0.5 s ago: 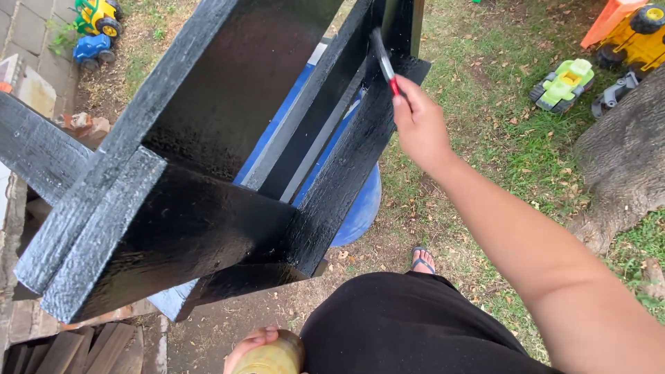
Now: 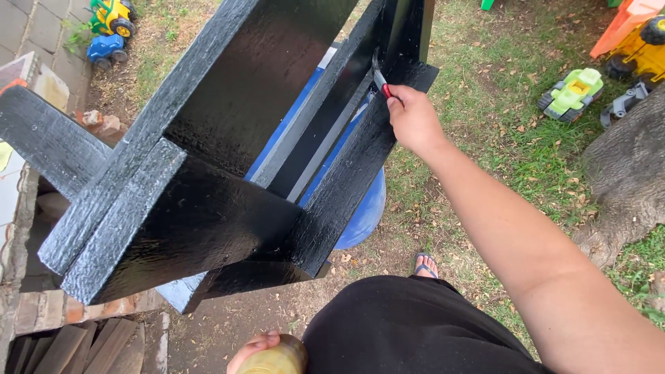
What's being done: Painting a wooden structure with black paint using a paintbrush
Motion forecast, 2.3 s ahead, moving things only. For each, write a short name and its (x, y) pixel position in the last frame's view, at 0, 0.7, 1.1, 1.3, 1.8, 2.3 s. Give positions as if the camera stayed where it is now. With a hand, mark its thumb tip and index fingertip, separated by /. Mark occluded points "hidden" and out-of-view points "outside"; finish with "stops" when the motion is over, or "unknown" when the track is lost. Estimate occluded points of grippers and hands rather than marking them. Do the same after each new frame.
paintbrush with red handle: (380, 81) (396, 86) (359, 121) (359, 152) (370, 101) (337, 174)
yellowish plastic jar: (273, 359) (274, 357) (271, 355) (267, 353) (263, 358) (258, 361)
left hand: outside/(268, 347) (278, 370)/(269, 343) (265, 367)/(264, 344) (305, 373)/(260, 337) outside/(256, 338) (297, 365)/(251, 333)
right hand: (391, 98)/(381, 95) (417, 106)/(404, 92) (381, 136)/(368, 125) (380, 160)/(391, 175) (386, 121)/(377, 126) (361, 185)/(364, 197)

